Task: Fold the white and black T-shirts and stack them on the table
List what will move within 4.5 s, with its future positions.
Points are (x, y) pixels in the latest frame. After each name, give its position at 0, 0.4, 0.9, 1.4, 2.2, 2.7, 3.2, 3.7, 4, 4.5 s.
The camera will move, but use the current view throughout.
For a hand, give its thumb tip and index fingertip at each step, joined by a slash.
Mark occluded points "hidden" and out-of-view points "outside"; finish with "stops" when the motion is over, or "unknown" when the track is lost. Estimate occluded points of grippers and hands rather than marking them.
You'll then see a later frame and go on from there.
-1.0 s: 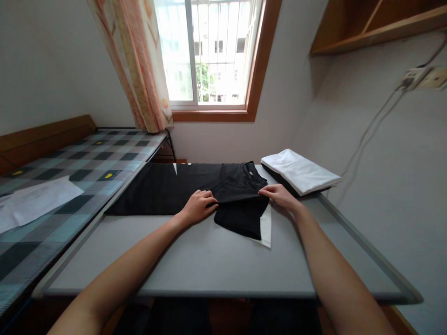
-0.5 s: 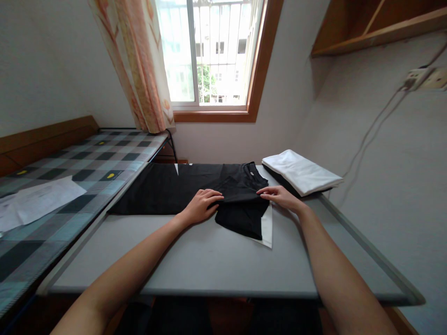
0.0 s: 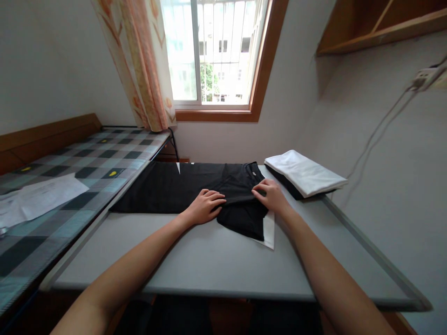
black Nike T-shirt: (202, 182) (202, 183) (202, 183) (202, 183) (202, 182) (202, 182) (205, 186) (204, 185) (204, 186) (208, 195)
left hand: (222, 208)/(228, 203) (222, 209)/(228, 205) (221, 208)/(228, 205) (221, 209)/(228, 205) (221, 207)/(219, 207) (222, 203)/(220, 203) (201, 186)/(202, 184) (197, 188)/(196, 180) (197, 190)/(197, 182) (202, 205)/(201, 194)
right hand: (252, 192)/(251, 192) (234, 205)/(233, 207) (253, 199)/(259, 206) (244, 203)/(242, 192) (259, 192)/(256, 193) (259, 193)/(257, 193) (258, 188)/(254, 185) (254, 192)/(253, 186) (257, 195)/(254, 188) (270, 210)/(266, 201)

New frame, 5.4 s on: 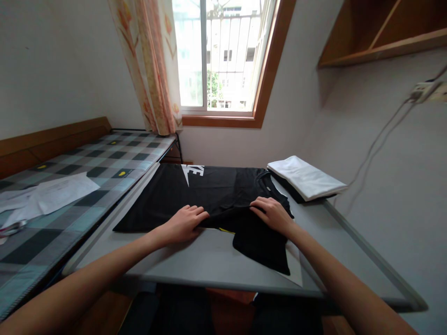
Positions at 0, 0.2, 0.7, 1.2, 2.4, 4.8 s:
left hand: (197, 227)/(205, 221) (153, 219)/(160, 220) (126, 197)/(127, 196) (155, 176)/(153, 178) (200, 204)/(201, 193) unknown
right hand: (251, 209)/(249, 210) (255, 215)/(253, 215) (279, 214)/(275, 213) (265, 189)/(263, 188) (239, 199)/(240, 192) (273, 197)/(273, 198)

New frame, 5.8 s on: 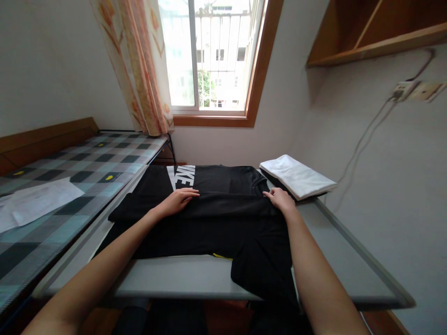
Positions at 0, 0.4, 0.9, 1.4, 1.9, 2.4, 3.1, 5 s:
black Nike T-shirt: (205, 195) (207, 195) (205, 194) (205, 194) (205, 193) (205, 194) (204, 202) (205, 208)
left hand: (193, 198)/(199, 197) (199, 207)/(204, 195) (183, 196)/(180, 185) (188, 197)/(185, 186) unknown
right hand: (263, 193)/(268, 198) (263, 192)/(268, 196) (242, 194)/(245, 187) (239, 192)/(240, 185) (237, 194)/(239, 188) (237, 194)/(239, 188) (239, 206)/(241, 197) (241, 161)/(238, 158)

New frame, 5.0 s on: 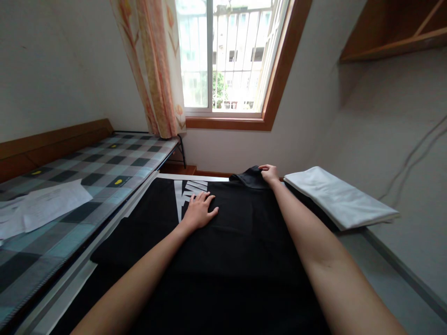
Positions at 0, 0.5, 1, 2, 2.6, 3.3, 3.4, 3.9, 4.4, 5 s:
left hand: (218, 208)/(215, 197) (217, 208)/(215, 198) (216, 202)/(216, 194) (236, 189)/(240, 186) (237, 191)/(241, 188) (239, 195)/(243, 194) (240, 196)/(243, 194) (228, 187)/(233, 180) (213, 186)/(213, 182) (162, 184)/(166, 181)
right hand: (261, 172)/(258, 168) (274, 206)/(265, 204) (286, 199)/(287, 197) (287, 199)/(281, 196) (284, 196)/(279, 194) (250, 204)/(254, 192) (251, 204)/(254, 192) (266, 196)/(267, 188) (270, 198)/(271, 188) (269, 198)/(271, 187)

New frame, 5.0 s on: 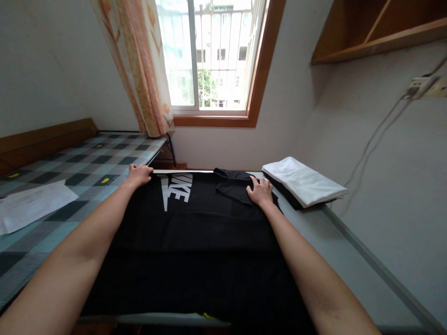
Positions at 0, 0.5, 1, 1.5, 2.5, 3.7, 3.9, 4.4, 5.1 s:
black Nike T-shirt: (203, 210) (201, 213) (200, 215) (199, 217) (199, 218) stops
left hand: (149, 178)/(153, 176) (137, 179)/(140, 179) (114, 212)/(121, 210) (111, 209)/(115, 208) (145, 219)/(157, 213) (152, 225)/(159, 221) (128, 225)/(140, 219) (106, 225)/(118, 223) (201, 217)/(202, 202)
right hand: (248, 186)/(251, 177) (258, 181)/(254, 178) (272, 210)/(268, 210) (276, 211)/(274, 212) (279, 215)/(276, 216) (283, 218)/(281, 219) (284, 220)/(279, 220) (284, 221)/(279, 221) (217, 208)/(219, 194)

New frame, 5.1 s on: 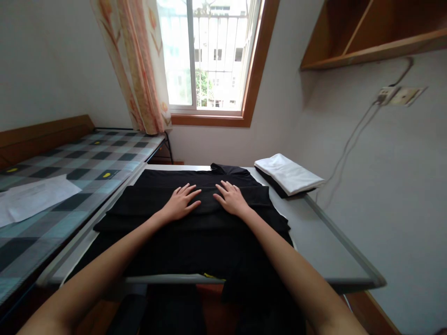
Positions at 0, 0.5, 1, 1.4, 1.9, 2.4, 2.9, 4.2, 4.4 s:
right hand: (214, 196)/(216, 185) (225, 200)/(225, 189) (247, 189)/(250, 184) (238, 190)/(240, 183) (235, 194)/(237, 188) (237, 192)/(238, 187) (237, 194)/(238, 189) (244, 191)/(248, 186) (244, 192)/(248, 187)

